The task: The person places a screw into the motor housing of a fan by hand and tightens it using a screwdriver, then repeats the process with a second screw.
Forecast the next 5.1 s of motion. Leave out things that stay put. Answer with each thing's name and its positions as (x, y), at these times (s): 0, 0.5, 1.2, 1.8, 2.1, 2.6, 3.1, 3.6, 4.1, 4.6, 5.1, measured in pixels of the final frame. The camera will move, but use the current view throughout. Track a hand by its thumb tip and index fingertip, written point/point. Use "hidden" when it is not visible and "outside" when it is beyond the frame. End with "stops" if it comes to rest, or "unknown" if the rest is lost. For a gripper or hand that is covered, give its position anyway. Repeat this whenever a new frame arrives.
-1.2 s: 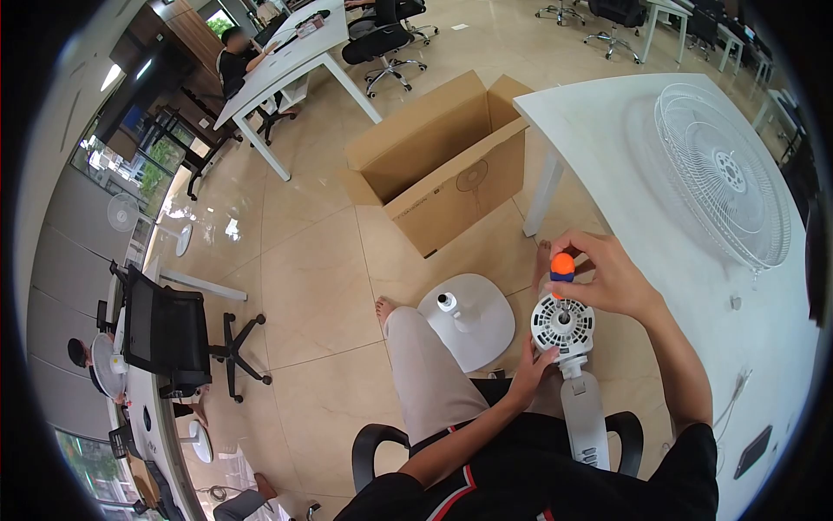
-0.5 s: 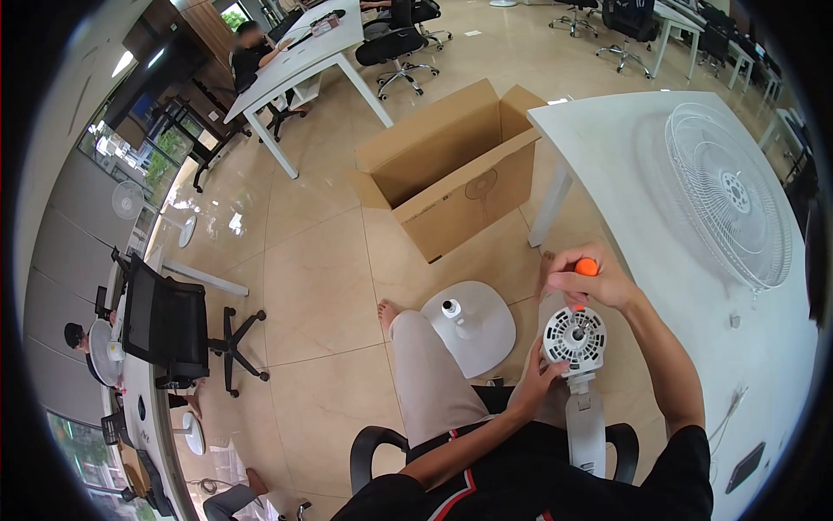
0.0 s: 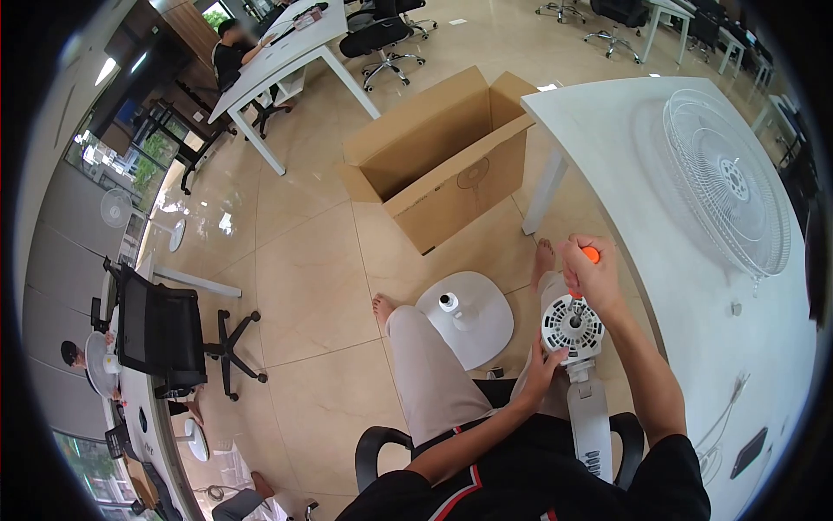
orange and blue screwdriver: (582, 277) (567, 286) (575, 279) (568, 277) (570, 274) (568, 281) (568, 285) (561, 288) (567, 283) (564, 281) (571, 284)
right hand: (561, 241)/(575, 271) (554, 264)/(552, 269) (566, 246)/(560, 267) (566, 237)/(556, 255) (571, 231)/(561, 241) (575, 233)/(567, 244) (572, 237)/(562, 251) (557, 257)/(544, 270) (563, 246)/(539, 258) (562, 241)/(541, 256) (554, 263)/(560, 264)

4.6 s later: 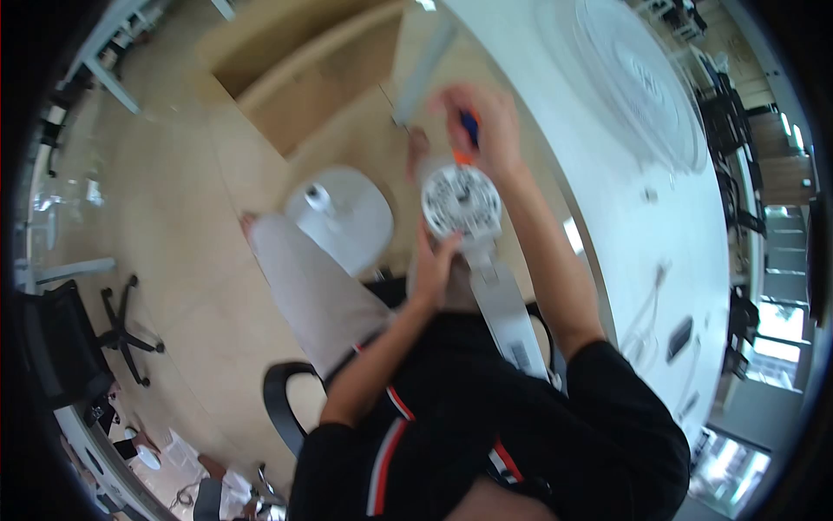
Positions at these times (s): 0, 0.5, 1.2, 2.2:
orange and blue screwdriver: (466, 142) (478, 144) (504, 105) (649, 165)
right hand: (462, 93)/(434, 113) (455, 116)/(459, 121) (514, 60)/(527, 89) (644, 170)/(641, 168)

